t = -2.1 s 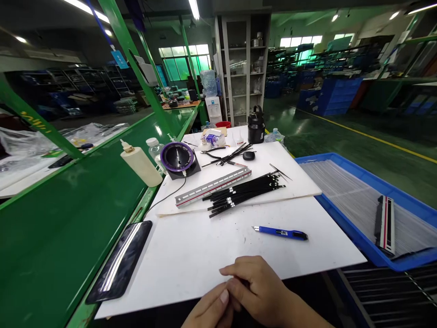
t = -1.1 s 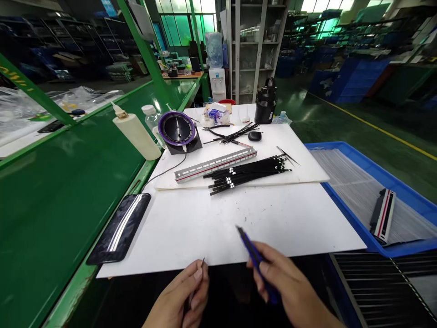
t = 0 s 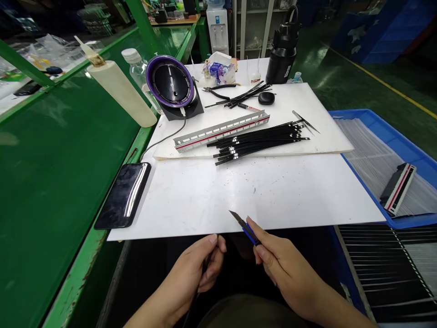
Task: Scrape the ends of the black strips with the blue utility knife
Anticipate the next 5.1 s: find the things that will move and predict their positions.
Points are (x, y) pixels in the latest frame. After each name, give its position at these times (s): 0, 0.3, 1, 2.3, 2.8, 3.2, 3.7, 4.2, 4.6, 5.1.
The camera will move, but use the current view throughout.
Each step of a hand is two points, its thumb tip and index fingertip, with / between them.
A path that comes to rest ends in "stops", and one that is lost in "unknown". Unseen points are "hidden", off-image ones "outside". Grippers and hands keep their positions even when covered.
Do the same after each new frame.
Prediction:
thin black strip: (197, 292) (196, 295) (194, 296) (197, 292) (198, 290) (200, 288) (201, 287) stops
left hand: (217, 234)/(223, 253) (222, 234)/(220, 256) (219, 233)/(219, 250) (224, 231)/(217, 254) (224, 231)/(213, 259) (226, 232)/(215, 256) (227, 231)/(218, 253) stops
right hand: (258, 244)/(243, 218) (260, 249)/(245, 220) (257, 252)/(241, 223) (258, 256)/(230, 229) stops

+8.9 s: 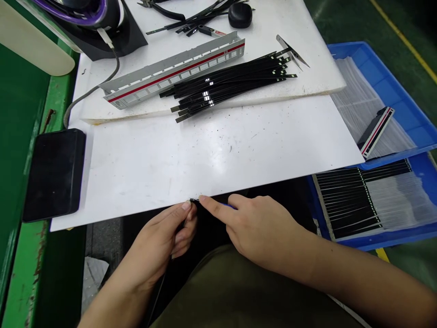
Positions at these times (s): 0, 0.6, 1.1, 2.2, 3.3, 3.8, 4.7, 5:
thin black strip: (168, 264) (167, 269) (168, 268) (162, 272) stops

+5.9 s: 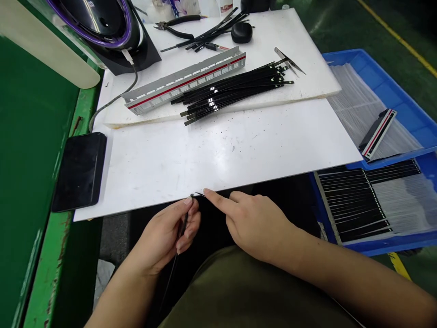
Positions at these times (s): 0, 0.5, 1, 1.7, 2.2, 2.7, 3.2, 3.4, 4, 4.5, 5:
blue utility knife: (223, 201) (225, 201) (226, 197) (223, 197) (230, 197) (235, 196) (236, 194) (225, 192) (228, 197) (224, 194) (222, 198)
thin black strip: (177, 252) (173, 252) (174, 249) (175, 234) (169, 245) (173, 240) (173, 242) (176, 227) (173, 248) (176, 244) (177, 244)
left hand: (194, 197)/(194, 216) (194, 197)/(192, 217) (195, 201)/(197, 213) (191, 203)/(190, 222) (196, 204)/(190, 225) (198, 199)/(188, 226) (196, 198)/(189, 220) (194, 196)/(193, 214) (200, 195)/(195, 216) (189, 197)/(200, 211) (194, 198)/(195, 218)
right hand: (230, 212)/(204, 190) (229, 214)/(201, 192) (236, 208)/(208, 187) (236, 205)/(208, 186) (237, 206)/(210, 190) (241, 205)/(211, 189) (243, 205)/(213, 186) (241, 205)/(214, 183) (236, 210)/(208, 190) (238, 205)/(213, 183) (234, 208)/(208, 188)

